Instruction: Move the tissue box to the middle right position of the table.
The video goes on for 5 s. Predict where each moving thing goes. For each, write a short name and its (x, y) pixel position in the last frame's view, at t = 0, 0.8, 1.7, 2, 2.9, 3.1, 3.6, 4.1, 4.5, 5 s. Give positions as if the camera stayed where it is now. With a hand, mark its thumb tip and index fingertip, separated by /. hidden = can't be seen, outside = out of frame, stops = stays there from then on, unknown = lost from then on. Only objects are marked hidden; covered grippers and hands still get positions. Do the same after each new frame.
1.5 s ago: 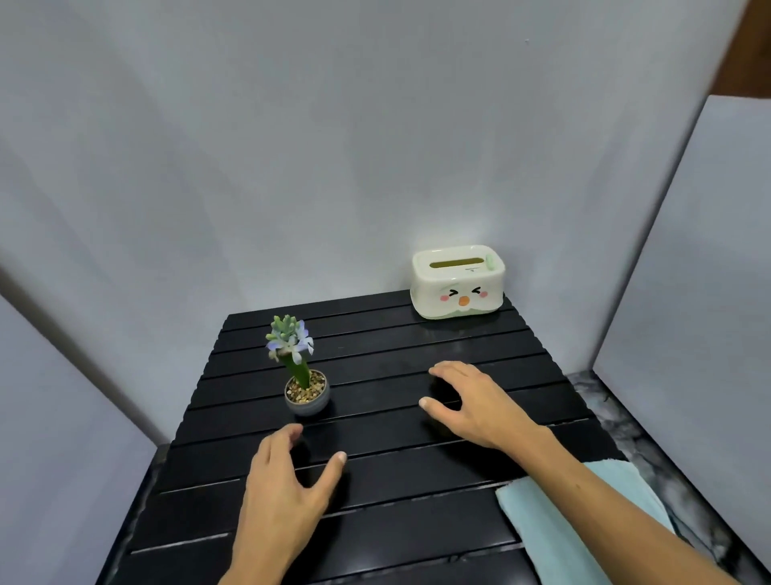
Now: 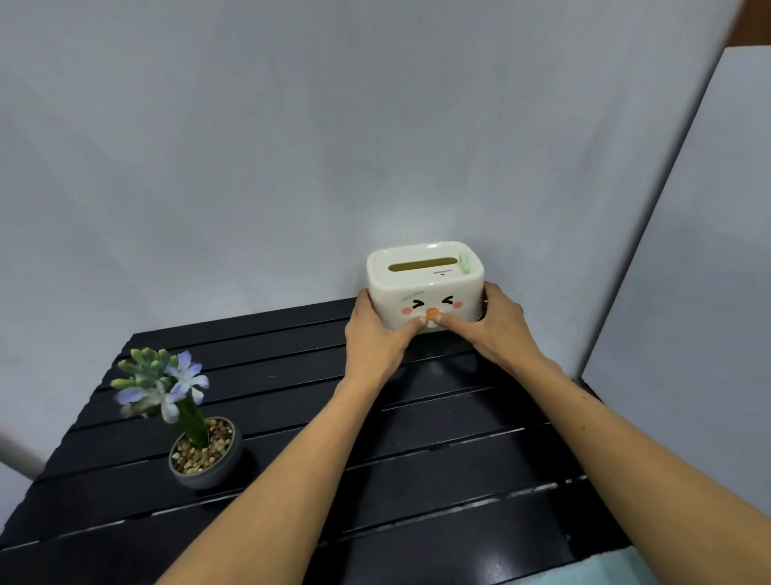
cream tissue box with cartoon face: (425, 286) (399, 379) (323, 522) (314, 572) outside outside (306, 540) (309, 454) (308, 426) (304, 413)
left hand: (427, 317)/(387, 291) (396, 424)/(349, 369) (319, 564)/(276, 480) outside/(261, 511) outside/(228, 489) outside/(227, 492) (313, 582)/(229, 471) (311, 505)/(238, 413) (301, 480)/(245, 394) (294, 464)/(243, 382)
right hand: (433, 316)/(461, 286) (410, 418)/(460, 369) (382, 545)/(434, 464) (385, 576)/(438, 489) outside/(428, 446) outside/(430, 435) (393, 558)/(421, 420) (383, 492)/(406, 372) (378, 466)/(400, 354) (370, 452)/(393, 344)

